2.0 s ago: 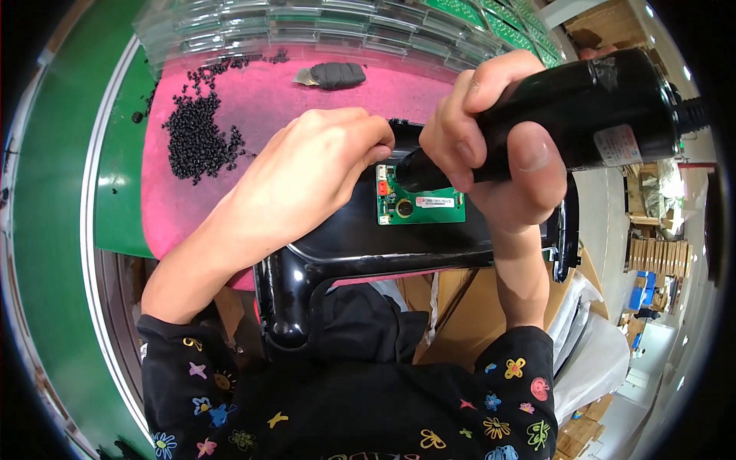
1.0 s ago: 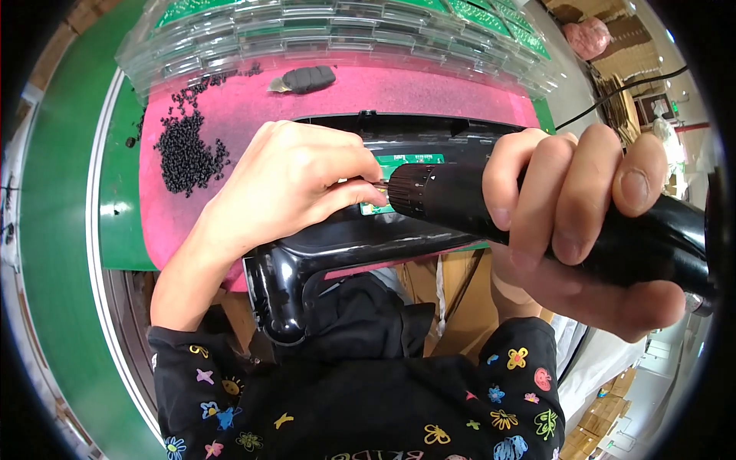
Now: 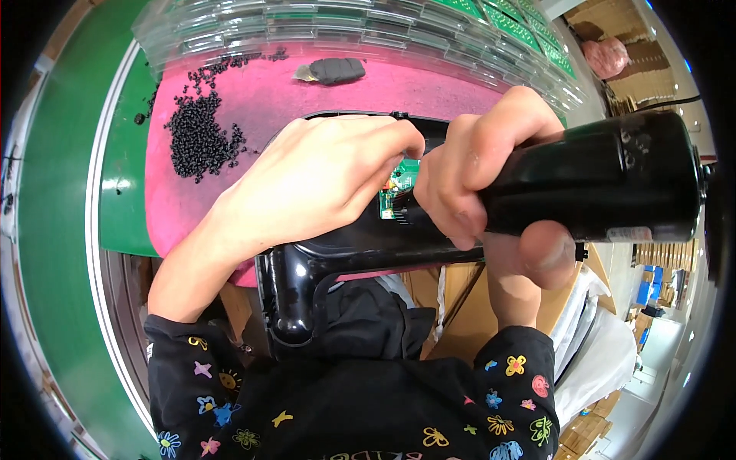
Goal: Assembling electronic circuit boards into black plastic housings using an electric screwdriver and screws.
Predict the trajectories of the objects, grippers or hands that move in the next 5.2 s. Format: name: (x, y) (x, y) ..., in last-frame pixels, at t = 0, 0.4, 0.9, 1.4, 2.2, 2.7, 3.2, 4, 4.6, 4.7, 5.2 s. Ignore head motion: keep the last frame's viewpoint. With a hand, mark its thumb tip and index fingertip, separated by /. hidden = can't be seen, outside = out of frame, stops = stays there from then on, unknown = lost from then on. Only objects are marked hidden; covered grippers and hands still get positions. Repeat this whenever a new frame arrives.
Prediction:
black electric screwdriver: (558, 184) (559, 198) (553, 248) (585, 221) (583, 205) (580, 170) (524, 99) (550, 111) (567, 120) stops
black plastic housing: (374, 232) (374, 232) (374, 232) (374, 232) (374, 232) (374, 232) (399, 211) (469, 140) hidden hidden hidden
green circuit board: (405, 186) (405, 186) (405, 186) (405, 186) (405, 186) (405, 186) (428, 192) (364, 178) hidden hidden hidden
left hand: (395, 162)/(408, 144) (384, 197)/(399, 170) (415, 233)/(439, 179) (394, 200)/(400, 182) (394, 209)/(398, 192) (383, 153)/(399, 141) (361, 141)/(370, 107) (297, 172)/(309, 145) (622, 335)/(629, 312) (598, 294)/(602, 267) (230, 217)/(232, 199)
right hand: (546, 262)/(476, 146) (578, 257)/(499, 146) (665, 362)/(678, 267) (638, 252)/(600, 178) (623, 228)/(578, 166) (611, 199)/(559, 144) (626, 179)/(610, 149) outside outside outside outside

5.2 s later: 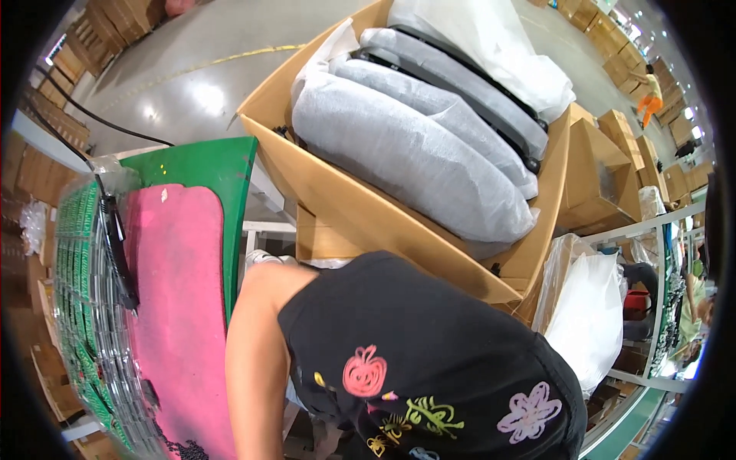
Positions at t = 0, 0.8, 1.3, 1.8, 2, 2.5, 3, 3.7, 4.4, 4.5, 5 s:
black electric screwdriver: (117, 251) (117, 251) (117, 251) (117, 251) (129, 245) (138, 232) stops
black plastic housing: (449, 92) (410, 86) outside (222, 324) (211, 331) (213, 333) (224, 336) stops
green circuit board: hidden hidden hidden (86, 401) (86, 401) (71, 379) (110, 417) (189, 394) (188, 371) (179, 380) (167, 388)
left hand: outside (214, 439)/(210, 434) (221, 441)/(219, 436) (193, 387)/(149, 374) (180, 378)/(174, 378) (165, 382)/(162, 384) (167, 428)/(127, 394) (227, 410)/(175, 385) (221, 399)/(183, 385) (223, 403)/(184, 387) (165, 411)/(194, 396)
right hand: outside (434, 96)/(433, 87) unknown

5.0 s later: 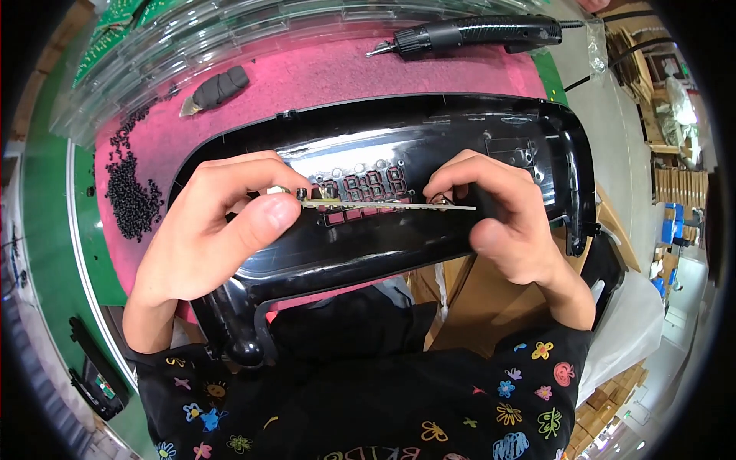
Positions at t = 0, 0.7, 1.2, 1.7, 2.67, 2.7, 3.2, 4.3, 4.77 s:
black electric screwdriver: (474, 34) (474, 34) (474, 34) (474, 34) (474, 34) (474, 34) outside (467, 150) (488, 158)
green circuit board: (374, 204) (342, 184) (339, 182) (337, 189) (324, 173) stops
left hand: (299, 205)/(300, 199) (285, 234)/(291, 157) (278, 235)/(288, 156) (282, 241)/(288, 163) (161, 187)/(157, 153) (154, 198)/(152, 162) (151, 164)/(153, 153) (267, 162)/(256, 142) (265, 151)/(265, 136)
right hand: (445, 237)/(437, 190) (412, 212)/(404, 147) (410, 206)/(402, 142) (412, 209)/(402, 148) (521, 59)/(531, 19) (528, 49)/(536, 16) outside unknown

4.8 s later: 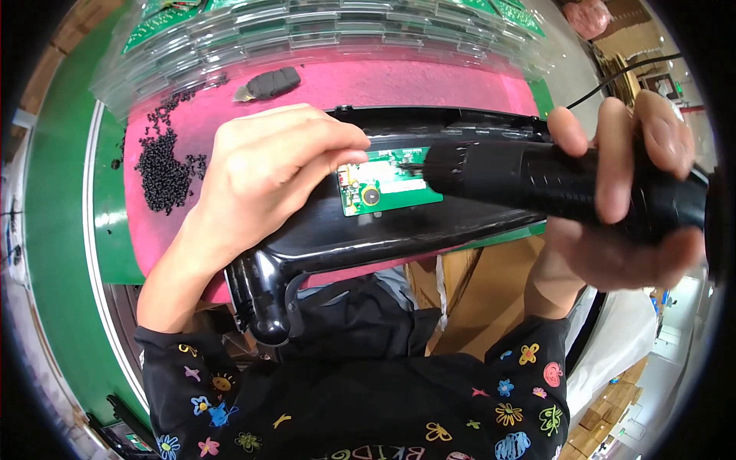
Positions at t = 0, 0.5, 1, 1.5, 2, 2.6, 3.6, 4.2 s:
black electric screwdriver: (552, 182) (558, 137) (534, 121) (541, 124) (521, 188) (503, 161) (515, 165) (538, 178)
left hand: (347, 157)/(356, 144) (346, 170)/(341, 159) (350, 198)/(352, 182) (348, 187)/(348, 180) (364, 189)/(365, 177) (322, 115)/(322, 122) (339, 151)/(342, 138) (357, 151)/(366, 149)
right hand: (682, 307)/(679, 172) (611, 139)/(575, 77) (590, 110)/(540, 67) (597, 114)/(546, 67) (673, 307)/(684, 196) (657, 231)/(642, 108) (689, 260)/(673, 151) (692, 290)/(692, 211)

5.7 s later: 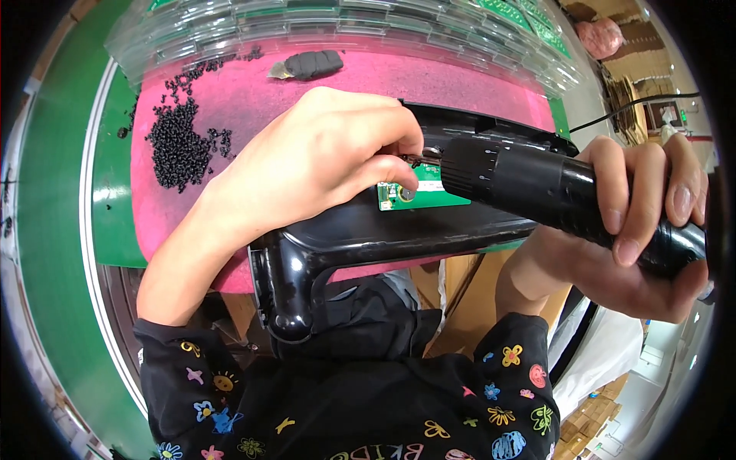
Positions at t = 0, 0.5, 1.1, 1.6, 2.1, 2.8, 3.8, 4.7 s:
black electric screwdriver: (563, 193) (565, 178) (552, 159) (559, 112) (578, 136) (577, 215) (535, 194) (560, 232)
left hand: (400, 168)/(403, 148) (380, 141)/(386, 126) (375, 142)/(385, 124) (393, 121)/(367, 125) (388, 156)/(379, 140) (404, 173)/(410, 158) (392, 166)/(382, 151) (399, 184)/(399, 178)
right hand: (691, 302)/(692, 220) (640, 221)/(611, 127) (614, 186)/(574, 96) (556, 124)/(485, 39) (604, 106)/(590, 88) (695, 296)/(692, 231) (530, 251)/(488, 123) (675, 309)/(672, 242)

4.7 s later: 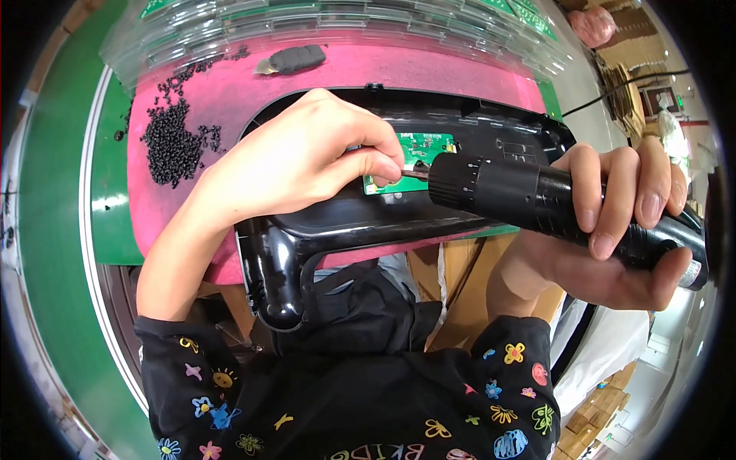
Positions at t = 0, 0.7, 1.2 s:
black electric screwdriver: (552, 205) (594, 171) (593, 164)
left hand: (385, 169)/(384, 164) (329, 372)/(339, 355) (145, 412)/(139, 412)
right hand: (683, 281)/(673, 207) (640, 169)/(612, 115) (626, 158)/(587, 101)

